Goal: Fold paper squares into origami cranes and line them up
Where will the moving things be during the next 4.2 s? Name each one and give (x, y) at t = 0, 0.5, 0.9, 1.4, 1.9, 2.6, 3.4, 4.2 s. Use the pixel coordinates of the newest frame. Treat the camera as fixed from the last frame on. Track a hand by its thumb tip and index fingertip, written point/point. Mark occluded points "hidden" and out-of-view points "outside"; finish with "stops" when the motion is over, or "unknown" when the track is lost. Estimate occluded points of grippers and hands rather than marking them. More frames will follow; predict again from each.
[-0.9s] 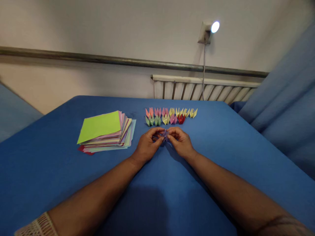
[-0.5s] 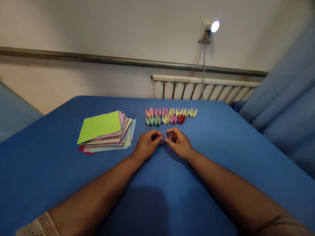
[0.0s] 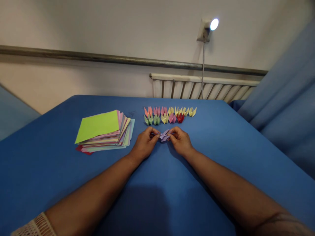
left hand: (159, 135)/(159, 134) (162, 139)/(162, 138) (161, 139)/(161, 140) (161, 138)/(161, 139) (161, 137)/(160, 139) (157, 138)/(157, 139) (156, 140)/(155, 142) (160, 135)/(160, 131)

